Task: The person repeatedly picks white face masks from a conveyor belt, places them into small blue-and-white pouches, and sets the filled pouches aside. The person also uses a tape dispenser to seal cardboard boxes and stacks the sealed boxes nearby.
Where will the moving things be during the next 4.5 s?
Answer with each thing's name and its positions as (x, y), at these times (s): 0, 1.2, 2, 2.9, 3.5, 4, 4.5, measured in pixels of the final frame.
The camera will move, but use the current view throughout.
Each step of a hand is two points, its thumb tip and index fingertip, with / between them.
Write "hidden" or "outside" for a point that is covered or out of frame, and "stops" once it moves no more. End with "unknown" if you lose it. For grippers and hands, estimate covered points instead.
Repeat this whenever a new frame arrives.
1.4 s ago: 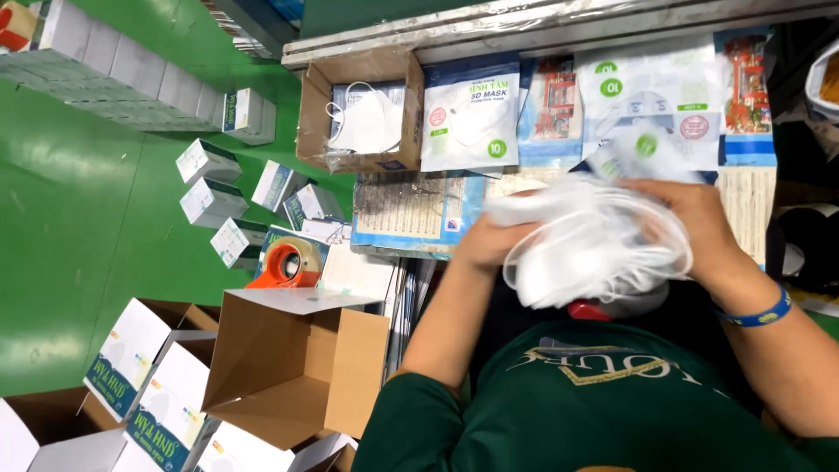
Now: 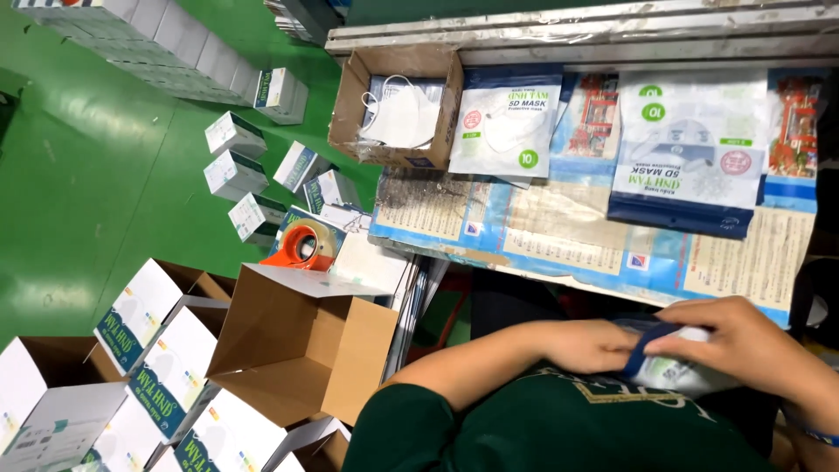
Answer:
blue-and-white mask pouch: (675, 361) (496, 109) (500, 123) stops
left hand: (631, 365)/(650, 359) (552, 153)/(538, 108) (624, 198)/(611, 154) (617, 184)/(612, 143) (622, 196)/(612, 154) (627, 215)/(614, 172) outside
right hand: (649, 352)/(659, 336) (703, 225)/(761, 194) (696, 213)/(769, 175) (697, 199)/(770, 158) (778, 126)/outside outside outside

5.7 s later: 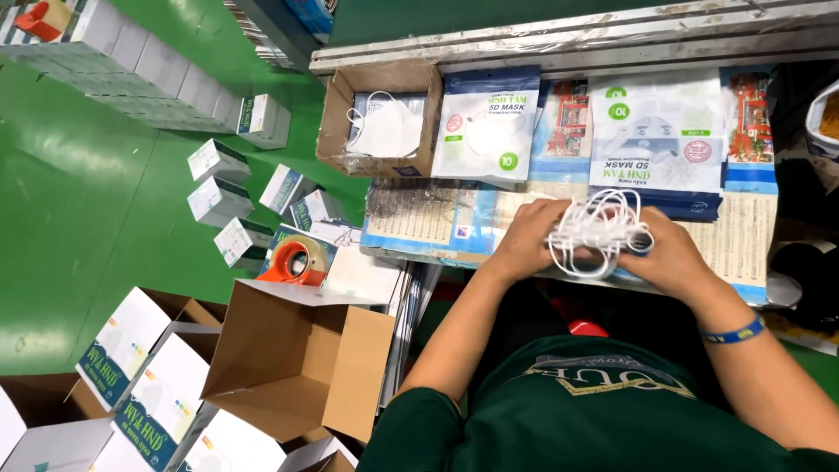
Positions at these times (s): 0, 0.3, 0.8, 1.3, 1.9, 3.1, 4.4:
stack of white face masks: (598, 233) (604, 234) (624, 268) (634, 297) (597, 251) hidden hidden
blue-and-white mask pouch: (655, 144) (655, 144) (655, 144) (648, 161) (628, 179) (639, 348) (523, 224)
left hand: (582, 258)/(572, 204) (581, 235)/(578, 196) (582, 289)/(584, 271) (613, 294)/(622, 246) (565, 241)/(584, 218) (608, 359)/(623, 352) (502, 164)/(516, 162)
right hand: (610, 252)/(617, 217) (604, 264)/(607, 233) (626, 296)/(612, 262) (645, 231)/(647, 217) (620, 211)/(614, 200) (612, 339)/(601, 313) (674, 247)/(667, 227)

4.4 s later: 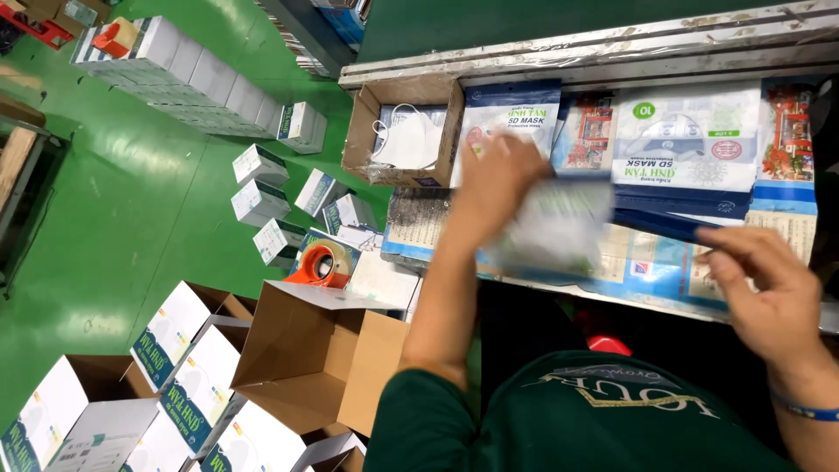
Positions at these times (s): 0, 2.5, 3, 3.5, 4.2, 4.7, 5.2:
blue-and-white mask pouch: (551, 229) (501, 137) stops
stack of white face masks: hidden hidden hidden outside outside outside (681, 57)
left hand: (531, 168)/(546, 167) (624, 186)/(610, 167) (614, 195)/(603, 169) (619, 192)/(609, 159) (627, 184)/(618, 154) outside (637, 114)/(611, 58)

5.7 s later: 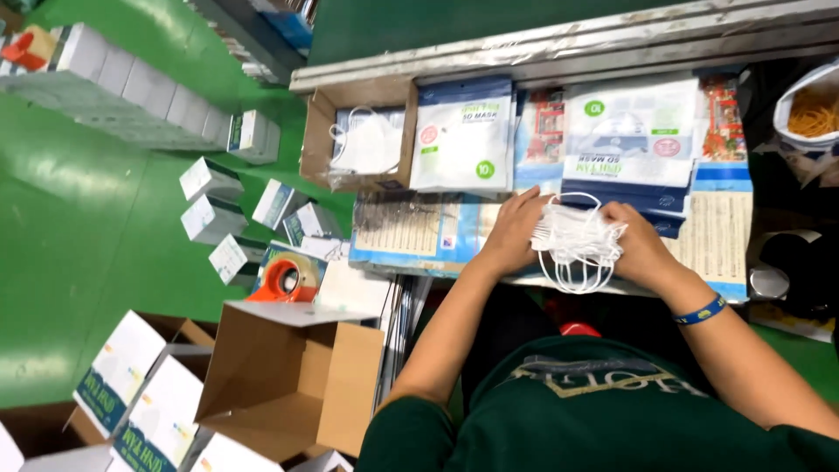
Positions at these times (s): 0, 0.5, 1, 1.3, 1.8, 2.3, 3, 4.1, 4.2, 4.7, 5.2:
stack of white face masks: (577, 236) (610, 275) (614, 298) (612, 301) (612, 289) (596, 252) (545, 228) hidden hidden hidden hidden
blue-and-white mask pouch: (629, 144) (629, 144) (629, 146) (628, 144) (625, 148) (620, 160) (638, 208) (540, 242) (507, 151) (473, 142) hidden
bundle of filled blue-and-white mask pouches: (465, 138) (465, 138) (465, 138) (465, 138) (465, 138) (465, 138) (465, 138) (465, 138) (465, 138) (468, 154) (516, 243)
left hand: (555, 249)/(556, 198) (559, 270)/(569, 243) (614, 284)/(615, 231) (618, 290)/(617, 263) (621, 272)/(617, 243) (579, 238)/(594, 211) (580, 237)/(589, 224) (499, 199)/(493, 187) (473, 131)/(455, 101) (478, 170)/(453, 143) (490, 264)/(451, 199)
right hand: (586, 255)/(591, 229) (618, 268)/(609, 245) (628, 211)/(635, 209) (627, 197)/(632, 191) (638, 171)/(644, 165) (630, 184)/(616, 172) (570, 270)/(565, 226) (555, 183)/(577, 202) (526, 111)/(543, 128) (471, 138)/(473, 126) (535, 229)/(522, 193)

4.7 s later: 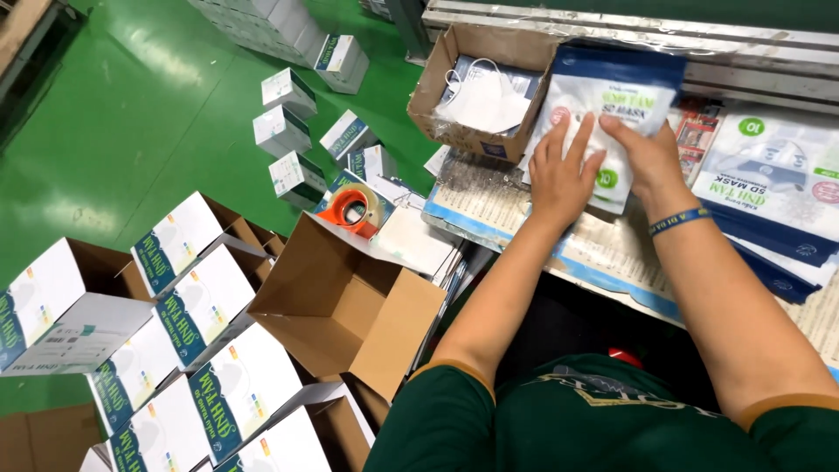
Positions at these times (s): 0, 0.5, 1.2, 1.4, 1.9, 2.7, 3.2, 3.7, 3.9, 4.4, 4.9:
bundle of filled blue-and-white mask pouches: (600, 134) (615, 242) (342, 286) (275, 252) (330, 249) (351, 299) stops
left hand: (602, 154)/(589, 117) (573, 255)/(563, 174) (359, 267)/(365, 214) (241, 275)/(254, 226) (324, 245)/(333, 230) (306, 204)/(290, 190) (682, 202)/(682, 158) (703, 189)/(708, 150) (709, 184)/(713, 151) (757, 74)/(749, 56) outside
right hand: (609, 118)/(614, 106) (641, 237)/(640, 195) (623, 298)/(589, 233) (629, 251)/(613, 242) unknown

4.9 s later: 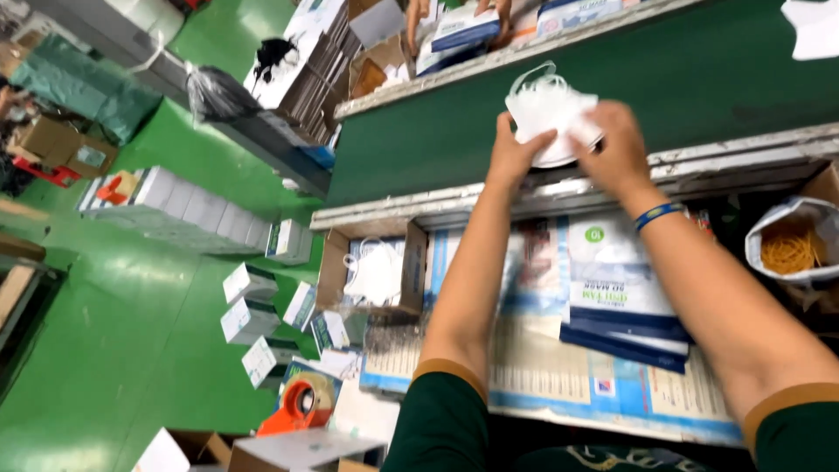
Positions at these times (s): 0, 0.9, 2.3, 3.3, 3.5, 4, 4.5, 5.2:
stack of white face masks: (553, 118) (527, 382) (531, 385) (627, 436) (601, 416) (553, 383) hidden hidden
blue-and-white mask pouch: (613, 275) (613, 275) (635, 286) (625, 301) (614, 303) (619, 344) outside outside
left hand: (552, 137)/(519, 119) (517, 372)/(508, 333) (515, 380)/(513, 359) (637, 408)/(644, 381) (588, 382)/(608, 359) (567, 348)/(572, 342) outside (569, 454)/(562, 440)
right hand: (590, 128)/(595, 115) (539, 379)/(530, 340) (640, 340)/(642, 337) (618, 318)/(607, 306) (640, 322)/(620, 307) (573, 382)/(570, 344) outside/(557, 451) (628, 435)/(617, 419)

